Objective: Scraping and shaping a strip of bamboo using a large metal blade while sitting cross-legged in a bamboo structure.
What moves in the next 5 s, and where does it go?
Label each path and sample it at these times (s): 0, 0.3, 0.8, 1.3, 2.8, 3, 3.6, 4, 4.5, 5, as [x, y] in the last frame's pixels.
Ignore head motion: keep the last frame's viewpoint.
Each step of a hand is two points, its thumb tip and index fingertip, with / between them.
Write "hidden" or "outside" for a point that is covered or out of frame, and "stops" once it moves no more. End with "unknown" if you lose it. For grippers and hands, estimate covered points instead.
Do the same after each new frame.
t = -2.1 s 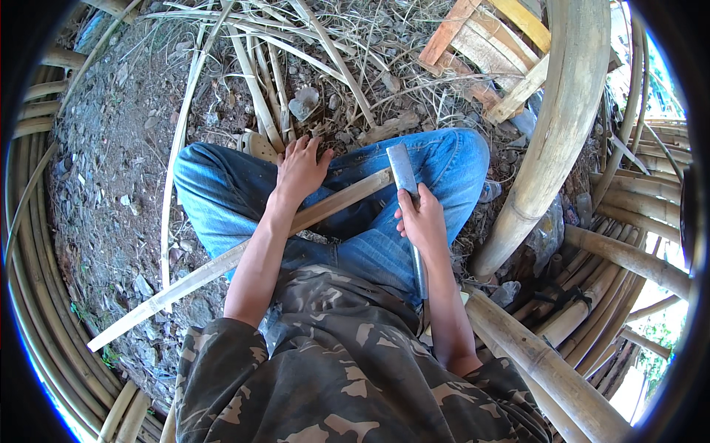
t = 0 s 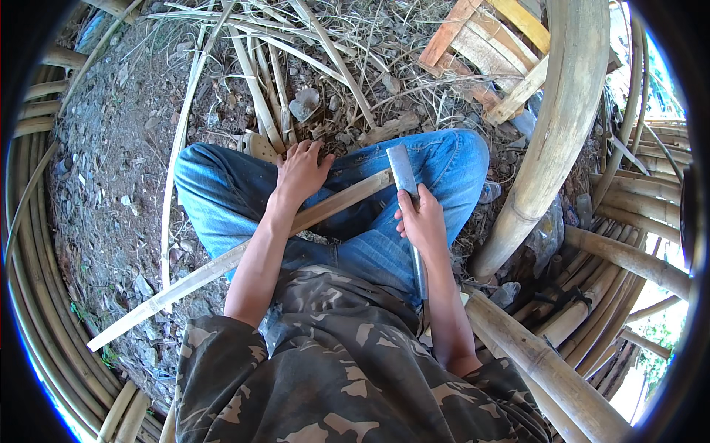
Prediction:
left hand: [330, 156]/[318, 141] [329, 156]/[318, 141] [330, 157]/[317, 141] [330, 156]/[317, 140] [319, 123]/[330, 130] [320, 128]/[325, 131] [322, 125]/[333, 116] [321, 125]/[332, 116] [326, 126]/[332, 119] [330, 155]/[319, 145]

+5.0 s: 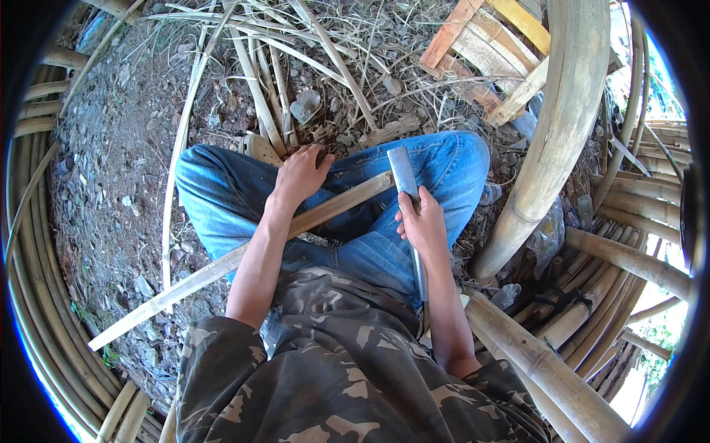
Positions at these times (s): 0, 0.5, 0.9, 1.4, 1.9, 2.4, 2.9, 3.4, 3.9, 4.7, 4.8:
large metal blade: [410, 207] [411, 207] [411, 207] [412, 209] [448, 201] [438, 197] [428, 201] [328, 153] [328, 157] [329, 162] [329, 162]
long flat bamboo strip: [246, 253] [246, 253] [246, 253] [246, 253] [246, 253] [246, 253] [246, 253] [277, 230] [265, 225] [238, 217] [240, 217]
left hand: [331, 156]/[319, 146] [332, 156]/[321, 146] [332, 156]/[319, 146] [332, 158]/[319, 147] [331, 157]/[320, 147] [329, 159]/[319, 150] [318, 150]/[311, 143] [316, 141]/[308, 134] [216, 193]/[211, 177] [174, 268]/[174, 262] [179, 265]/[178, 259]
right hand: [401, 193]/[403, 202] [401, 193]/[404, 201] [401, 193]/[404, 202] [400, 194]/[404, 203] [442, 194]/[447, 185] [424, 196]/[433, 167] [409, 201]/[422, 181] [363, 193]/[390, 169] [348, 173]/[372, 148] [448, 180]/[457, 171] [453, 177]/[461, 170]

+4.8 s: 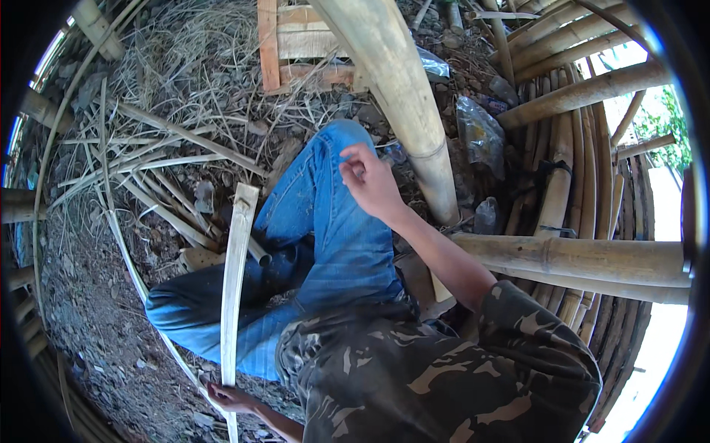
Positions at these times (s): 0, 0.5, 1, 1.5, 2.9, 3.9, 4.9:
large metal blade: [251, 244] [251, 244] [251, 244] [251, 244] [232, 236] [289, 199] [339, 144]
long flat bamboo strip: [230, 316] [202, 310] [209, 325] [252, 309] [252, 315] [251, 331] [252, 331]
left hand: [210, 386]/[207, 382] [205, 384]/[203, 379] [199, 382]/[198, 380] [211, 381]/[211, 375] [211, 375]/[212, 369] stops
right hand: [340, 170]/[343, 158] [330, 175]/[335, 166] [328, 175]/[330, 168] [340, 171]/[340, 164] [237, 231]/[240, 209] [296, 193]/[291, 186] [366, 177]/[370, 148]

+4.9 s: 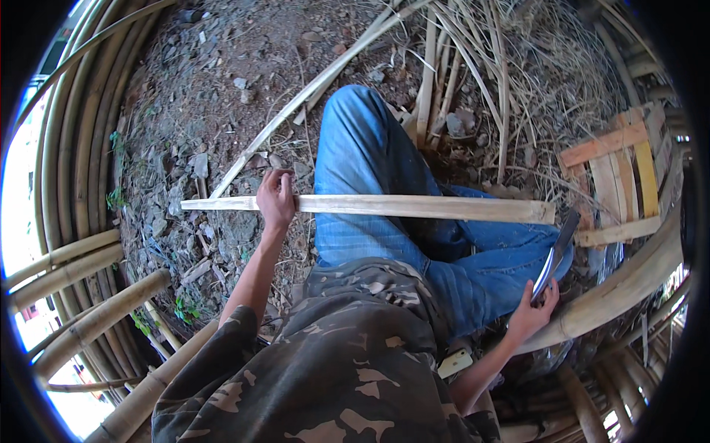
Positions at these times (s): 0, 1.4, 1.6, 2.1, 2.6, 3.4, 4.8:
large metal blade: [556, 255] [557, 258] [557, 259] [551, 268] [541, 261] [543, 257] [538, 261]
long flat bamboo strip: [344, 204] [355, 200] [358, 201] [358, 198] [359, 195] [365, 200] [365, 200]
left hand: [284, 174]/[288, 172] [280, 170]/[286, 170] [281, 170]/[287, 170] [275, 171]/[282, 172] [276, 164]/[280, 161] [407, 161]/[407, 159] [361, 125]/[386, 146]
right hand: [531, 283]/[552, 278] [535, 270]/[550, 270] [535, 271]/[551, 272] [532, 292]/[533, 270] [515, 277]/[515, 268] [515, 274]/[519, 262] [517, 288]/[536, 282]

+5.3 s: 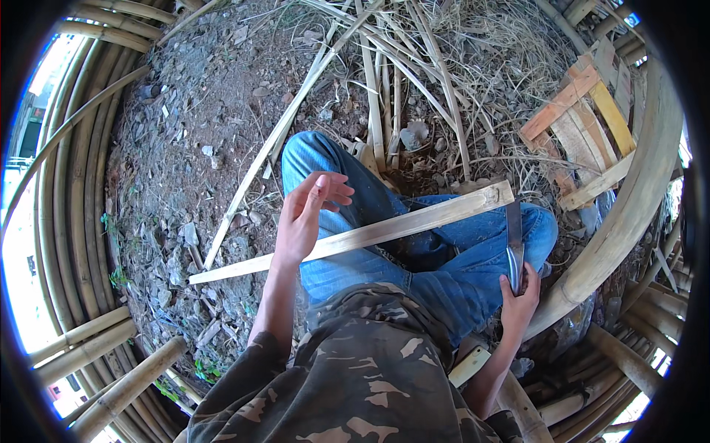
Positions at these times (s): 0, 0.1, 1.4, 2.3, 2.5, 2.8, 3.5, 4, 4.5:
large metal blade: [515, 248] [515, 247] [529, 210] [433, 168] stops
left hand: [320, 178]/[343, 181] [321, 177]/[345, 181] [303, 96]/[310, 97] [329, 108]/[327, 113] [334, 114]/[327, 118] [326, 122]/[318, 119] [340, 111]/[339, 110] [389, 142]/[387, 136] [383, 154]/[378, 149]
right hand: [504, 277]/[525, 264] [505, 277]/[524, 264] [513, 238]/[530, 223] [516, 190]/[521, 188] [513, 187]/[516, 192] [513, 188]/[516, 192] [512, 186]/[516, 190] [485, 184]/[494, 173] [483, 185]/[491, 179]

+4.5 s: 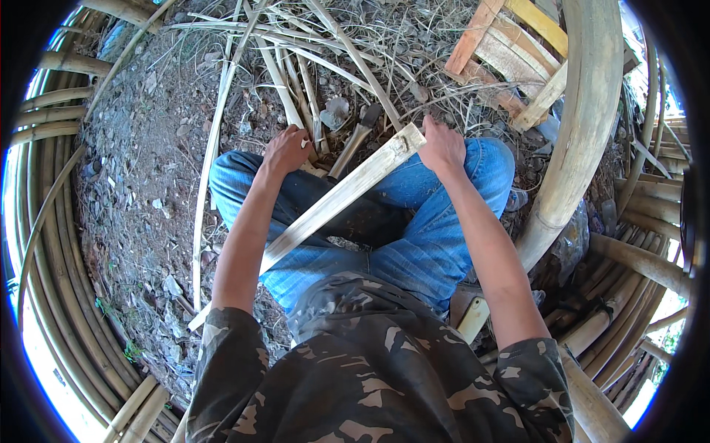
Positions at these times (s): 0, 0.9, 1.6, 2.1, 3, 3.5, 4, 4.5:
left hand: [310, 143]/[305, 138] [325, 146]/[323, 135] [319, 146]/[316, 137] stops
right hand: [421, 135]/[429, 126] [374, 141]/[379, 134] [385, 128]/[383, 116] [385, 170]/[389, 157] [369, 167]/[371, 159] [375, 161]/[383, 152] stops

